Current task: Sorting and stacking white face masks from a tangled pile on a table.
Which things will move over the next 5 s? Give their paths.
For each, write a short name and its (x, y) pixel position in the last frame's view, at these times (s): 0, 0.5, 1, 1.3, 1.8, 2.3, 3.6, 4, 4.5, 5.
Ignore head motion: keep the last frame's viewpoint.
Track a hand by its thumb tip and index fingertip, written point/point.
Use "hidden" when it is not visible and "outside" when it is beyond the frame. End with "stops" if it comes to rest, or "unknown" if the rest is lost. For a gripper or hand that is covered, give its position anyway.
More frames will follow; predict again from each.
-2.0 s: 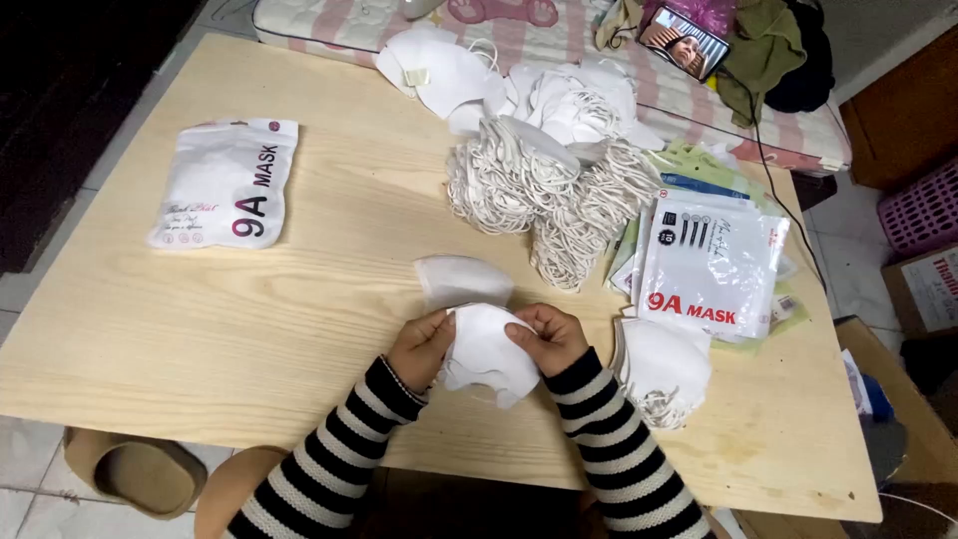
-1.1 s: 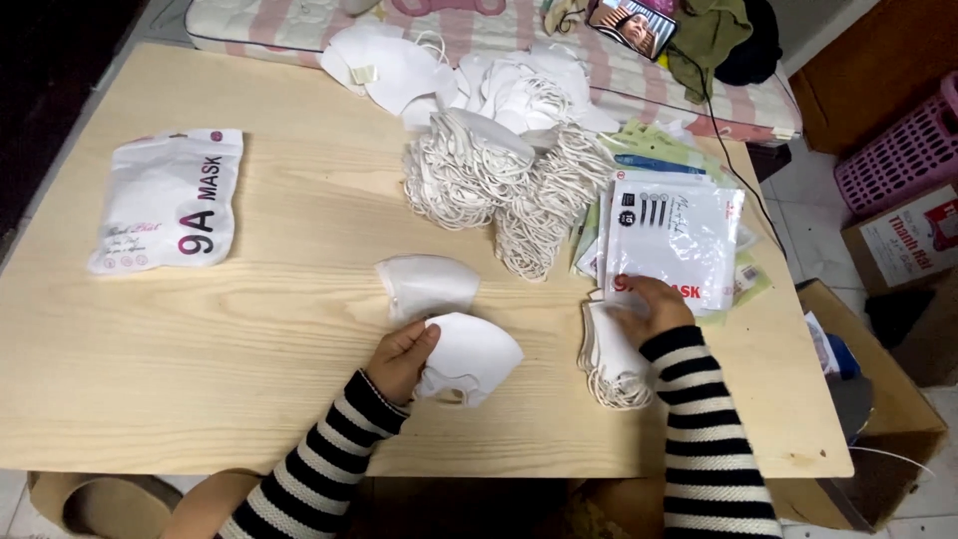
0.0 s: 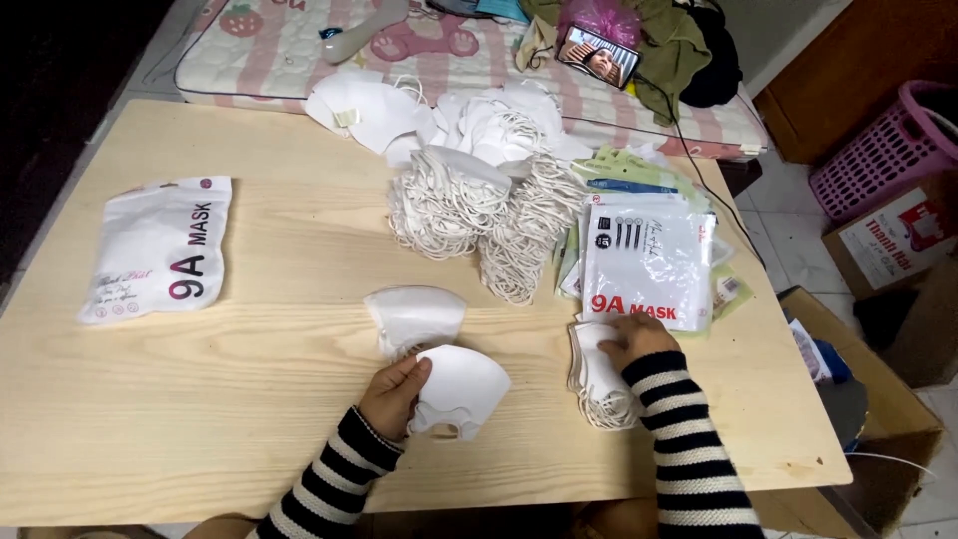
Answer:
stack of white masks: (458, 389) (461, 387) (459, 385) (440, 391) (468, 403) (456, 410) (403, 353) (309, 320) (408, 351) (443, 375)
stack of white masks: (415, 317) (415, 317) (415, 317) (415, 317) (415, 317) (415, 317) (415, 317) (412, 325) (503, 301) (513, 304)
white face mask: (603, 367) (601, 367) (530, 390) (465, 398) hidden hidden hidden hidden hidden hidden
left hand: (431, 357)/(443, 353) (432, 358)/(446, 353) (435, 359)/(448, 362) (440, 361)/(452, 367) (445, 364)/(456, 378) (449, 351)/(452, 376) (343, 334)/(345, 315) (258, 310)/(268, 288) (363, 327)/(371, 316) (411, 347)/(418, 340)
right hand: (604, 345)/(614, 326) (605, 349)/(613, 332) (544, 366)/(549, 350) (478, 375)/(483, 364) (468, 374)/(471, 347) (468, 378)/(467, 374) (533, 265)/(529, 265) (410, 327)/(430, 275) (517, 303)/(531, 263) (604, 359)/(612, 324)

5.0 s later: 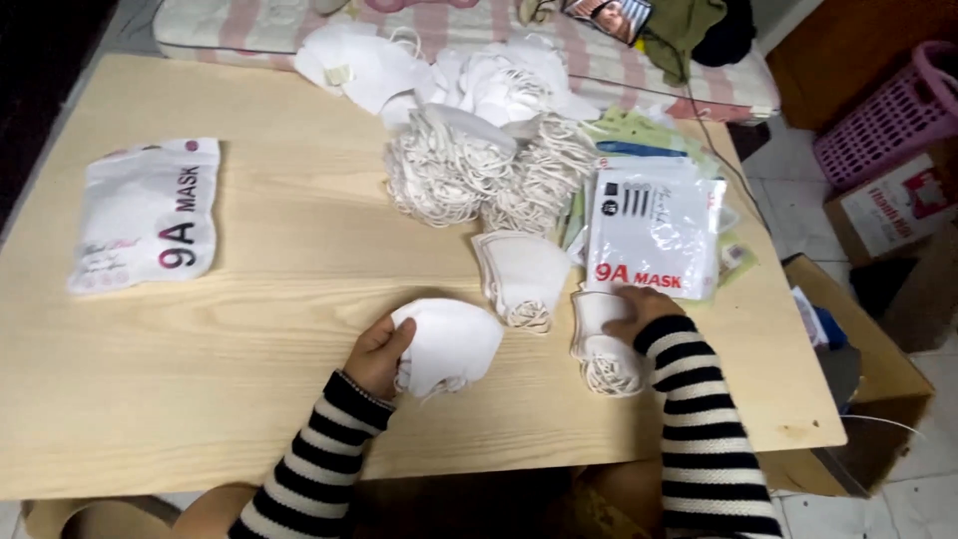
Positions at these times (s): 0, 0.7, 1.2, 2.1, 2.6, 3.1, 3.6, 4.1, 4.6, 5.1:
stack of white masks: (446, 344) (449, 347) (448, 348) (444, 374) (451, 367) (456, 362) (448, 354) (438, 348) (451, 352) (453, 351)
white face mask: (605, 337) (605, 337) (610, 336) (455, 368) (453, 370) hidden hidden hidden hidden hidden
white face mask: hidden hidden hidden hidden hidden hidden (512, 269) (505, 315) (459, 353) hidden
left hand: (413, 316)/(420, 309) (414, 321)/(422, 312) (414, 325)/(424, 322) (434, 326)/(448, 330) (428, 320)/(441, 328) (436, 331)/(442, 329) (424, 318)/(431, 318) (417, 311)/(425, 306) (422, 314)/(434, 311) (429, 322)/(433, 316)
right hand: (607, 327)/(615, 292) (607, 326)/(622, 295) (608, 320)/(612, 302) (475, 337)/(485, 322) (474, 340)/(482, 328) (495, 294)/(500, 286) (525, 271)/(542, 239) (516, 294)/(521, 278) (470, 325)/(476, 312) (527, 275)/(539, 246)

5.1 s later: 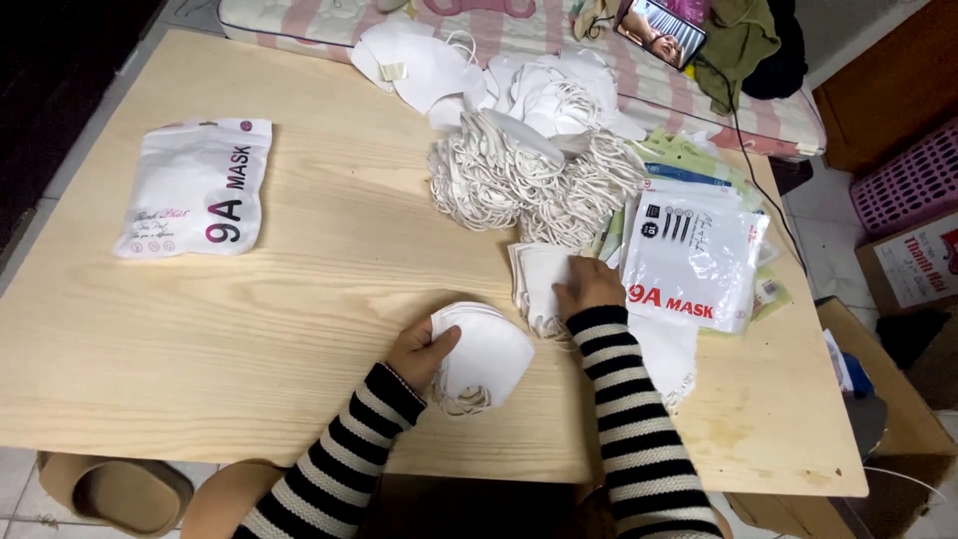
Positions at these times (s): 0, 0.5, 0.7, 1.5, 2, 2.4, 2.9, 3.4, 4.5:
stack of white masks: (481, 355) (480, 355) (480, 355) (479, 356) (476, 356) (461, 354) (480, 356) (492, 349) (468, 271)
white face mask: (545, 281) (545, 284) (548, 283) (549, 283) (552, 294) (497, 349) hidden hidden hidden
left hand: (460, 323)/(463, 317) (456, 322)/(463, 318) (458, 323)/(463, 319) (459, 325)/(462, 322) (454, 321)/(457, 319) (451, 312)/(459, 317) (453, 319)/(458, 318) (445, 322)/(429, 275) (472, 300)/(477, 278)
right hand: (558, 287)/(573, 260) (558, 285)/(574, 272) (572, 281)/(582, 267) (577, 282)/(586, 281) (585, 272)/(590, 269) (518, 318)/(524, 312) (529, 296)/(534, 291) (550, 285)/(574, 264) (575, 272)/(594, 255)

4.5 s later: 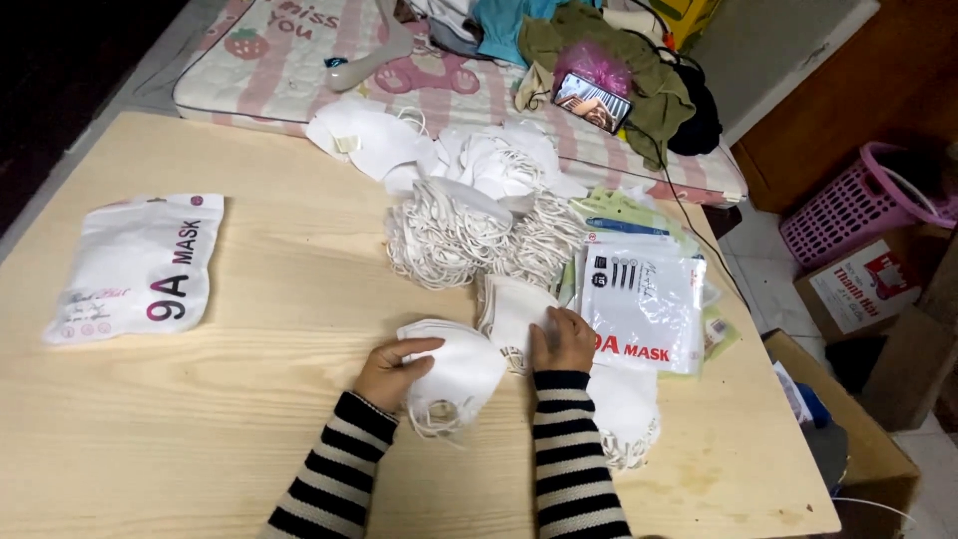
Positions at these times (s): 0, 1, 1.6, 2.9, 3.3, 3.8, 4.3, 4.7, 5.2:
white face mask: (521, 311) (572, 299) (456, 375) hidden hidden hidden hidden hidden hidden
white face mask: hidden hidden hidden (513, 315) (519, 327) (464, 374) hidden hidden hidden
left hand: (433, 361)/(437, 338) (419, 328)/(435, 335) (429, 339)/(434, 336) (425, 335)/(429, 332) (413, 331)/(422, 317) (431, 335)/(447, 324) (426, 342)/(439, 330) (424, 340)/(438, 334) (418, 339)/(431, 333)
right hand: (534, 325)/(551, 308) (604, 298)/(617, 296) (475, 347)/(478, 340) (530, 323)/(550, 301) (557, 318)/(564, 313) (485, 345)/(488, 337) (526, 321)/(532, 310) (522, 328)/(538, 313) (540, 325)/(556, 323)

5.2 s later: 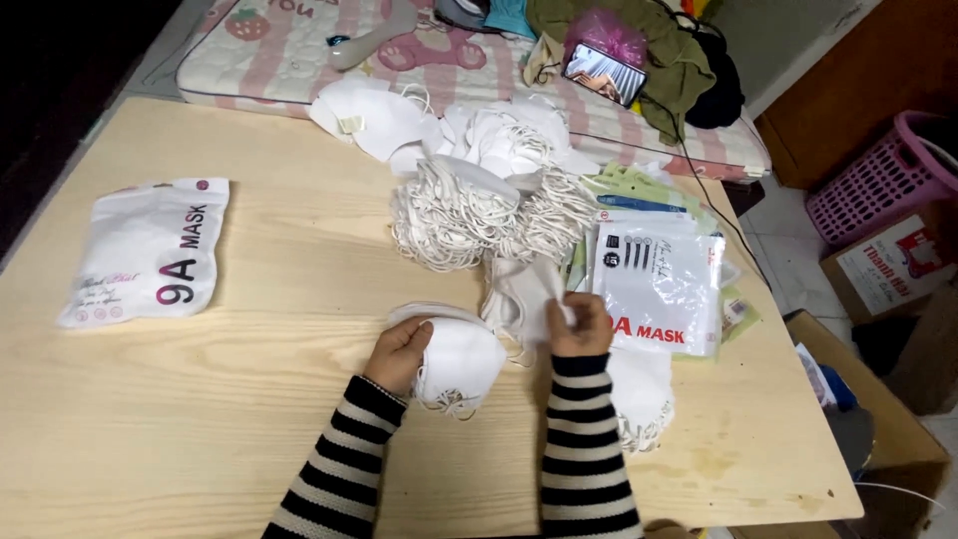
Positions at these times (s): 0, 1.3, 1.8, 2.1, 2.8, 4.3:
white face mask: hidden (518, 296) (528, 299) (525, 323) (464, 359) hidden
left hand: (425, 319)/(438, 313) (436, 324)/(445, 311) (435, 326)/(444, 314) (432, 324)/(441, 313) (445, 327)/(453, 324) (443, 329)/(453, 325)
right hand: (548, 304)/(565, 302) (528, 305)/(549, 284) (538, 301)/(547, 301) (542, 312)/(551, 304) (474, 342)/(483, 332) (481, 344)/(489, 336)

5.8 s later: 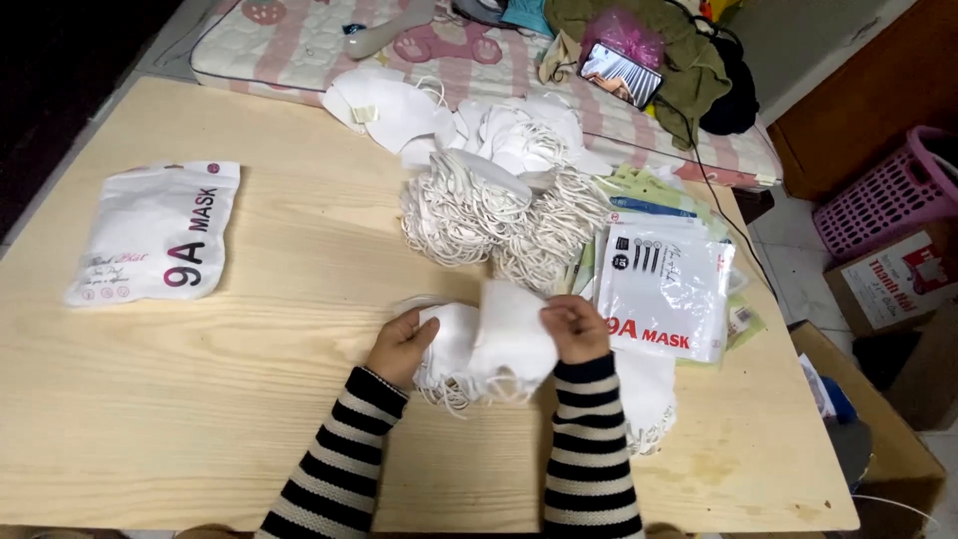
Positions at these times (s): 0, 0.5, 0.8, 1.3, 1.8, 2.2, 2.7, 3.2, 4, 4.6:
stack of white masks: (419, 304) (419, 304) (419, 304) (419, 304) (457, 352) (524, 316) stops
stack of white masks: (510, 338) (472, 354) hidden hidden hidden hidden hidden hidden hidden hidden
bunch of white masks: (451, 352) (465, 361) (462, 359) (334, 322) (398, 334) (444, 335) (446, 337) (444, 337) (448, 355) (445, 341)
white face mask: hidden hidden hidden hidden hidden hidden (526, 311) (518, 313) (453, 353) hidden
left hand: (439, 319)/(448, 310) (441, 318)/(452, 312) (445, 322)/(454, 316) (368, 299)/(372, 291) (369, 301)/(375, 286) (410, 303)/(413, 290) (418, 315)/(433, 308) (432, 327)/(438, 311) (430, 320)/(432, 316) (419, 305)/(429, 296)
right hand: (541, 309)/(550, 298) (500, 324)/(507, 319) (494, 324)/(499, 322) (499, 312)/(506, 301) (434, 353)/(454, 301) (531, 323)/(562, 277) (535, 318)/(555, 290) (530, 308)/(546, 299) (532, 316)/(563, 278) (557, 304)/(572, 296)

